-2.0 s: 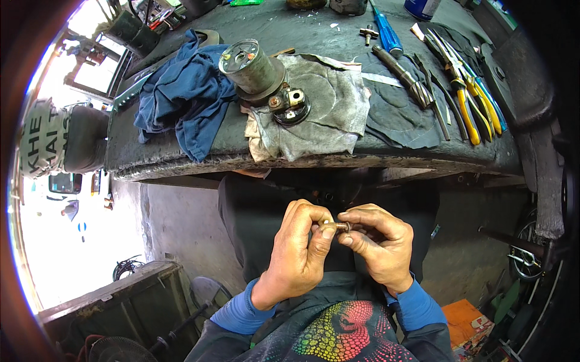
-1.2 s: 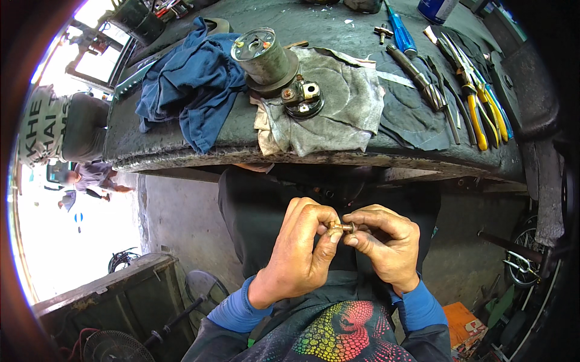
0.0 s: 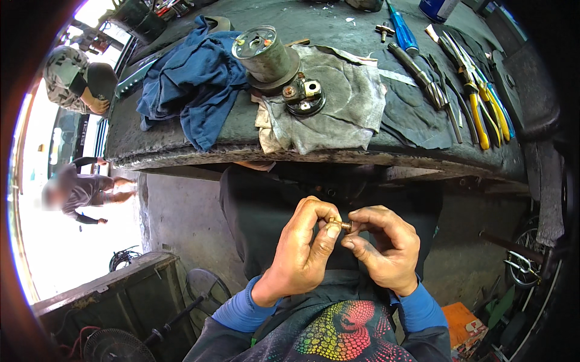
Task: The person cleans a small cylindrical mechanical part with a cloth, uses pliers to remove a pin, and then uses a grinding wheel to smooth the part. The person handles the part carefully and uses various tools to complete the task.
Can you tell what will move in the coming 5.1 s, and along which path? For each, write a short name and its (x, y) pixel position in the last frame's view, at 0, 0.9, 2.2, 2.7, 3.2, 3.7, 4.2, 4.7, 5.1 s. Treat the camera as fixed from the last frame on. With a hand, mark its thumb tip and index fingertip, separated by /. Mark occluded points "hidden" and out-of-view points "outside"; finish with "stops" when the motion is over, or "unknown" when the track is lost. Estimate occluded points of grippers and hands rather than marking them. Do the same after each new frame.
small copper terminal bolt: (341, 224) (342, 226) (346, 228) (346, 229) (348, 232) (343, 228) (345, 232) (343, 228) (350, 233)
left hand: (337, 227)/(334, 220) (331, 219)/(344, 222) (341, 231)/(337, 225) (342, 234)/(338, 223) (347, 237)/(342, 226) (340, 231)/(338, 225) (342, 231)/(344, 227) (337, 223)/(341, 225) (345, 229)/(348, 230)
right hand: (342, 242)/(353, 212) (343, 239)/(355, 215) (357, 238)/(355, 229) (352, 243)/(356, 220) (357, 241)/(356, 223) (354, 237)/(358, 219) (347, 245)/(356, 227) (347, 242)/(358, 216) (351, 245)/(358, 224)

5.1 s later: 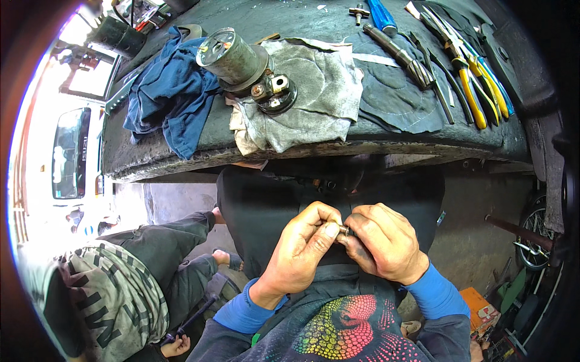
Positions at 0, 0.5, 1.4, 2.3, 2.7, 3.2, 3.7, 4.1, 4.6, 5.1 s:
small metal washer: (348, 231) (348, 222) (350, 228) (349, 220) (354, 223) (353, 223) (353, 222) stops
left hand: (335, 225)/(340, 226) (335, 225)/(331, 220) (335, 224)/(337, 230) (335, 227)/(331, 218) (339, 229)/(334, 221) (338, 230)/(334, 220) stops
right hand: (344, 241)/(349, 219) (340, 240)/(350, 217) (346, 235)/(348, 220) (341, 235)/(348, 209) (347, 235)/(351, 212) (347, 237)/(350, 213) (347, 237)/(350, 211) stops

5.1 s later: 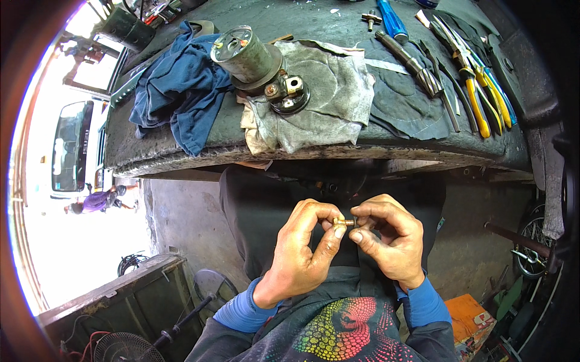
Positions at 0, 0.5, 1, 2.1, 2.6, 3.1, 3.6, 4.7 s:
small copper terminal bolt: (344, 222) (346, 223) (349, 222) (348, 224) (348, 227) (347, 224) (354, 230) (355, 228)
left hand: (339, 229)/(336, 219) (342, 230)/(339, 220) (343, 227)/(340, 218) (342, 226)/(341, 223) (344, 231)/(344, 222) (345, 231)/(340, 219) (347, 231)/(345, 228) (348, 228)/(349, 230)

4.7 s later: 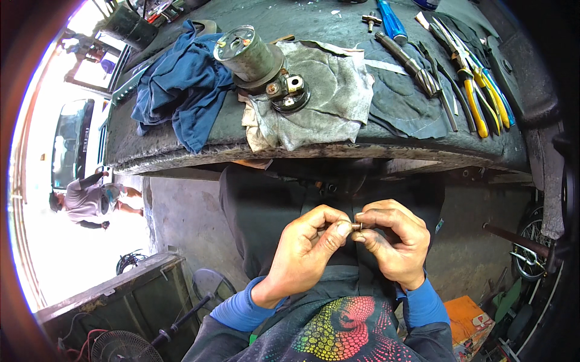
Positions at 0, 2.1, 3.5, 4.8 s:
small copper terminal bolt: (354, 226) (364, 209) hidden hidden
left hand: (346, 227)/(348, 229) (359, 222)/(357, 210) (353, 216)/(351, 207) (354, 217)/(354, 207)
right hand: (353, 238)/(360, 217) (370, 211)/(371, 198) (364, 215)/(364, 203) (370, 210)/(368, 201)

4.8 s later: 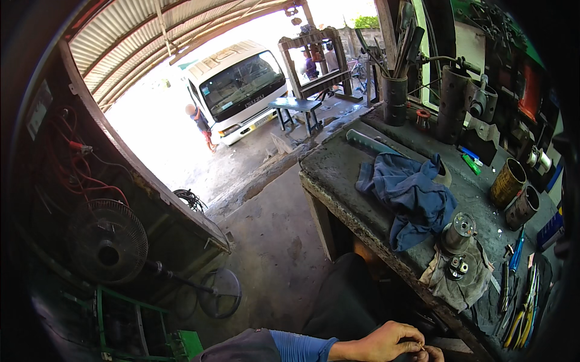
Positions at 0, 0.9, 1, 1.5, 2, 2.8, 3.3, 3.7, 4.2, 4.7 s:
left hand: (418, 348)/(420, 343) (419, 345)/(422, 341) (418, 345)/(421, 340) (416, 345)/(418, 341) (417, 347)/(420, 342) (408, 349)/(415, 340) (408, 347)/(414, 339) (412, 347)/(417, 339) (414, 349)/(418, 343) (409, 342)/(416, 331)
right hand: (422, 352)/(424, 347) (421, 350)/(425, 345) (421, 350)/(426, 344) (419, 349)/(424, 344) (419, 352)/(420, 347) (411, 353)/(424, 347) (408, 354)/(423, 347) (412, 354)/(426, 347) (420, 353)/(425, 348) (416, 342)/(415, 346)

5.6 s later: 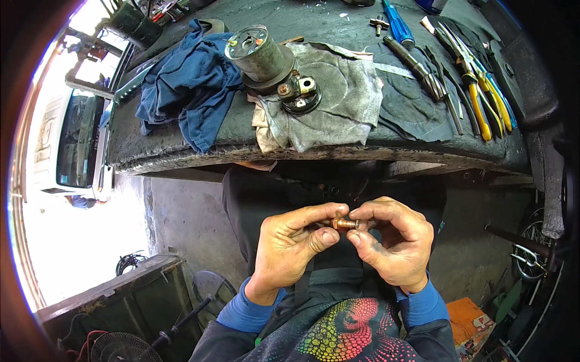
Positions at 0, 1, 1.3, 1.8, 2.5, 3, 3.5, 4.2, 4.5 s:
small copper terminal bolt: (344, 224) (341, 232) (345, 226) (344, 220) (332, 202) (331, 205) (338, 213) (340, 219) (341, 218)
small metal washer: (357, 224) (351, 234) (355, 227) (350, 218) (341, 203) (371, 98) (359, 99) stops
left hand: (336, 235)/(339, 204) (336, 238)/(334, 196) (337, 232)/(333, 195) (334, 224)/(332, 195) (321, 207)/(317, 180) (314, 209)/(318, 183) (326, 215)/(324, 177) (329, 219)/(329, 176) (325, 218)/(329, 180)
right hand: (348, 239)/(354, 213) (348, 242)/(350, 221) (351, 239)/(353, 217) (359, 232)/(351, 218) (341, 217)/(345, 192) (378, 117)/(373, 91) (348, 228)/(330, 198) (347, 229)/(336, 206) (346, 230)/(339, 208)

